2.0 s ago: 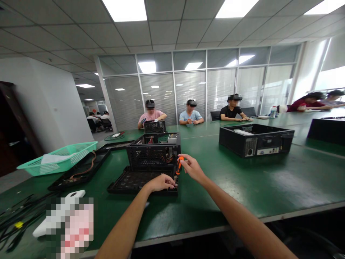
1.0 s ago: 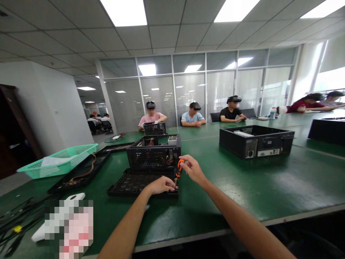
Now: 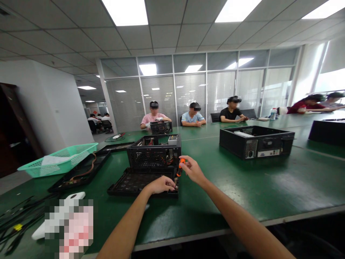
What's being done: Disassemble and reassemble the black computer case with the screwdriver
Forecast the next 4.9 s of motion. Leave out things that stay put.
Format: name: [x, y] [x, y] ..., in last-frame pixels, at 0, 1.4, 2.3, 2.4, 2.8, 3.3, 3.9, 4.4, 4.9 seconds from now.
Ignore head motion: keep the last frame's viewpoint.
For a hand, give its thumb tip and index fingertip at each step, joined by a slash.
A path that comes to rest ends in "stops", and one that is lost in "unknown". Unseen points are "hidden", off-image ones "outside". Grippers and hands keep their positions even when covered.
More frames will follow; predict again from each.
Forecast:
orange and black screwdriver: [180, 170] [188, 172] [187, 179] [186, 180] [189, 187] [180, 185] [163, 144] [191, 135] [199, 135]
black computer case with open front panel: [154, 158] [154, 158] [154, 158] [154, 158] [154, 158] [158, 150] [155, 132] stops
black computer case with silver power supply: [256, 142] [256, 142] [256, 142] [256, 142] [256, 142] [256, 142] [256, 142] [256, 142] [245, 148]
left hand: [175, 192]/[177, 190] [176, 192]/[176, 191] [177, 192]/[177, 191] [177, 193]/[177, 191] [164, 177]/[165, 179] [164, 175]/[166, 177] [157, 146]/[159, 146] [175, 157]/[175, 159] [180, 172]/[179, 176]
right hand: [180, 165]/[179, 159] [187, 156]/[186, 163] [181, 162]/[181, 169] [180, 163]/[180, 170] [176, 173]/[176, 181] [172, 179]/[174, 181] [165, 139]/[164, 140] [191, 136]/[191, 138] unknown

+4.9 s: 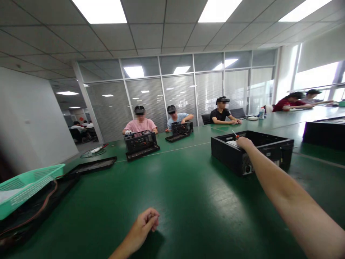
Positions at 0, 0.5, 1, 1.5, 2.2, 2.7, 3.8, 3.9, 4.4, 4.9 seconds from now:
orange and black screwdriver: [186, 152] [196, 152] [112, 191] [141, 200] [158, 222] [152, 242] [157, 220] [157, 220] [156, 219] [149, 225]
black computer case with silver power supply: [241, 160] [229, 169] [131, 209] [129, 208] [128, 203] [123, 208] [130, 202] [130, 203] [127, 208] [125, 210]
left hand: [158, 218]/[159, 221] [168, 251]/[171, 252] outside/[146, 254] [131, 250]/[140, 240] [130, 211]/[132, 207] [128, 208]/[126, 197] [136, 204]/[138, 200] stops

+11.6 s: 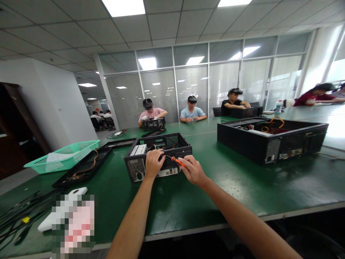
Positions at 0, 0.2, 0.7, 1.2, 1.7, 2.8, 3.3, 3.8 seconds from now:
right hand: [183, 167]/[178, 159] [181, 169]/[179, 163] [178, 172]/[180, 167] [183, 168]/[178, 158] [179, 171]/[180, 166] [179, 171]/[178, 164] stops

